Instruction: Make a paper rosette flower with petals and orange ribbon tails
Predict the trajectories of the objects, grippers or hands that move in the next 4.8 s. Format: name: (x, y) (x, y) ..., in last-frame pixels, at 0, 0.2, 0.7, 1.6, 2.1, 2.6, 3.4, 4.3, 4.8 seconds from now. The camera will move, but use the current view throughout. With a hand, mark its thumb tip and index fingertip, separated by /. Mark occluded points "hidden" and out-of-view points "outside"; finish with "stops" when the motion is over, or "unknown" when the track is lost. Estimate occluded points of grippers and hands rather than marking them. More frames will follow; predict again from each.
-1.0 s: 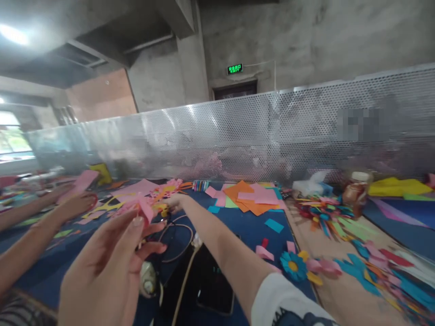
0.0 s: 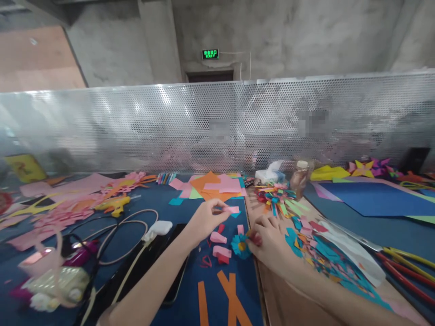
blue paper rosette flower with yellow center: (241, 246) (245, 240) (243, 238) (240, 240) (241, 240) (245, 245) (242, 245) (238, 237) (237, 241)
pink paper loop petal: (232, 210) (227, 218) (231, 230) (231, 232) (231, 231) (234, 235) (232, 235) (232, 226) (231, 231)
left hand: (231, 211)/(230, 211) (223, 215)/(224, 217) (225, 229)/(226, 230) (228, 233)/(230, 234) (230, 232)/(233, 230) (224, 226)/(231, 214) (217, 233)/(215, 234) (223, 233)/(225, 233) (224, 235)/(225, 236)
right hand: (249, 238)/(251, 239) (253, 231)/(255, 236) (255, 230)/(256, 238) (253, 233)/(254, 239) (254, 232)/(255, 239) (252, 236)/(256, 243) (251, 237)/(254, 245) stops

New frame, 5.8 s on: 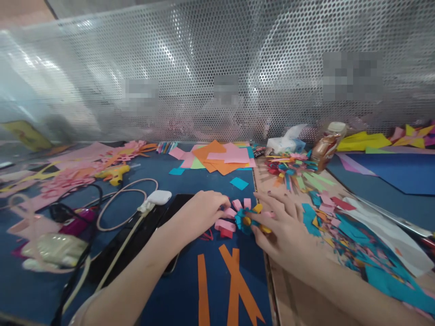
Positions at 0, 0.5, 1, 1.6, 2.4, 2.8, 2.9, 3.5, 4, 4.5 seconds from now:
left hand: (228, 211)/(231, 211) (221, 221)/(221, 219) (231, 220)/(225, 222) (235, 221)/(231, 221) (236, 223)/(232, 224) (235, 223)/(234, 225) (235, 223)/(234, 224) (236, 224)/(230, 218) (236, 223)/(233, 221) (233, 220)/(235, 216)
right hand: (257, 222)/(249, 218) (254, 231)/(249, 226) (256, 220)/(251, 224) (251, 226)/(246, 230) (249, 227)/(245, 230) (247, 229)/(244, 228) (247, 228)/(243, 224) (243, 233)/(240, 221) (256, 219)/(251, 213) (250, 226)/(245, 224)

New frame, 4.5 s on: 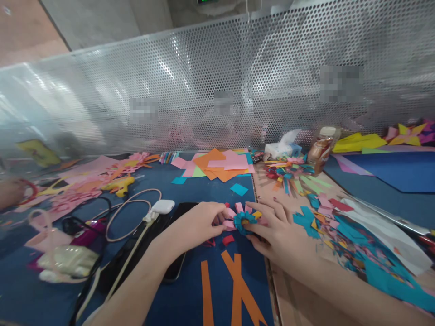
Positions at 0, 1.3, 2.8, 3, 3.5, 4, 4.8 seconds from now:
blue paper rosette flower with yellow center: (245, 222) (258, 205) (259, 226) (259, 226) (275, 198) (243, 214) (259, 207)
pink paper loop petal: (239, 208) hidden hidden hidden hidden hidden (244, 188)
pink paper loop petal: (230, 213) hidden hidden hidden hidden hidden (237, 201)
pink paper loop petal: (229, 225) hidden hidden hidden hidden (229, 234) (239, 218)
left hand: (233, 225)/(234, 221) (256, 216)/(246, 188) (252, 228)/(248, 196) (253, 228)/(246, 193) (231, 185)/(238, 187) (245, 206)/(239, 189) (236, 197)/(235, 183)
right hand: (250, 231)/(244, 229) (270, 195)/(262, 200) (260, 216)/(261, 220) (260, 216)/(266, 223) (280, 214)/(277, 210) (264, 221)/(264, 197) (266, 208)/(263, 202)

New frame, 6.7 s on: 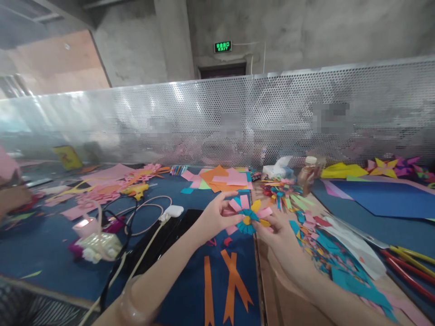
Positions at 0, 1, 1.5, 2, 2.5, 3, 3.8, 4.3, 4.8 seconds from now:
blue paper rosette flower with yellow center: (247, 219) (246, 221) (249, 217) (255, 222) (250, 217) (255, 223) (243, 227) (234, 213) (230, 207)
pink paper loop petal: (235, 206) (232, 210) hidden hidden hidden hidden hidden (227, 200) (221, 198)
pink paper loop petal: (232, 230) (232, 232) hidden hidden hidden hidden hidden hidden (217, 217)
pink paper loop petal: (271, 228) (271, 228) (271, 228) (271, 228) (271, 228) (271, 228) (271, 228) (271, 228) (257, 232)
left hand: (244, 219)/(239, 196) (243, 221)/(240, 196) (241, 219)/(230, 182) (256, 223)/(254, 209) (246, 219)/(236, 194) (249, 228)/(237, 195) (242, 215)/(245, 215) (234, 210)/(231, 202) (228, 207)/(224, 198)

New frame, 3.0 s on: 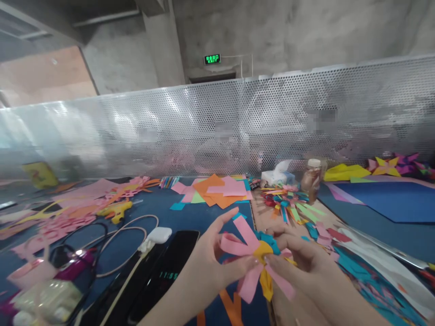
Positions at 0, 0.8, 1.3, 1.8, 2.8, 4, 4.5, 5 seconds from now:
yellow hot glue gun: (116, 211) (116, 211) (116, 211) (116, 211) (116, 211) (116, 211) (118, 206) (170, 171)
blue paper rosette flower with yellow center: (264, 252) (247, 255) (234, 235) (228, 226) (231, 236) stops
pink paper loop petal: hidden hidden (280, 251) (264, 257) (257, 259) (250, 242) (248, 235) (250, 247)
left hand: (256, 262)/(237, 212) (245, 240)/(248, 237) (233, 232)/(229, 220) (226, 227)/(221, 214) (220, 222)/(221, 218) (172, 181)/(168, 182) (139, 201)/(132, 199) (167, 170)/(159, 172)
right hand: (264, 252)/(267, 260) (265, 266)/(253, 263) (277, 249)/(276, 244) (267, 256)/(270, 258) (254, 262)/(261, 261) (240, 235)/(244, 231) (241, 223)/(240, 231) (212, 192)/(207, 202)

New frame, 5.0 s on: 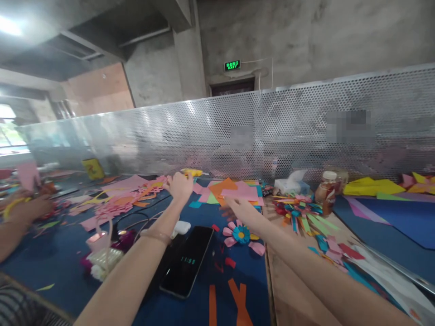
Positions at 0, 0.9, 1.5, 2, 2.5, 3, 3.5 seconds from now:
yellow hot glue gun: (191, 175) (230, 136) (257, 179) (258, 181) (244, 193) (237, 197) (237, 198)
pink paper loop petal: (257, 248) (257, 248) (257, 248) (255, 225) (217, 180) (218, 183) (216, 183)
left hand: (189, 174)/(182, 175) (259, 248)/(264, 241) (245, 220)/(244, 220) (254, 224)/(253, 224) (215, 177)/(216, 179) (217, 179)/(217, 183) (217, 178)/(216, 184)
right hand: (225, 197)/(221, 205) (225, 134)/(223, 143) (250, 183)/(246, 188) (256, 183)/(250, 192) (240, 201)/(246, 213) (236, 206)/(244, 221) (236, 205)/(243, 218)

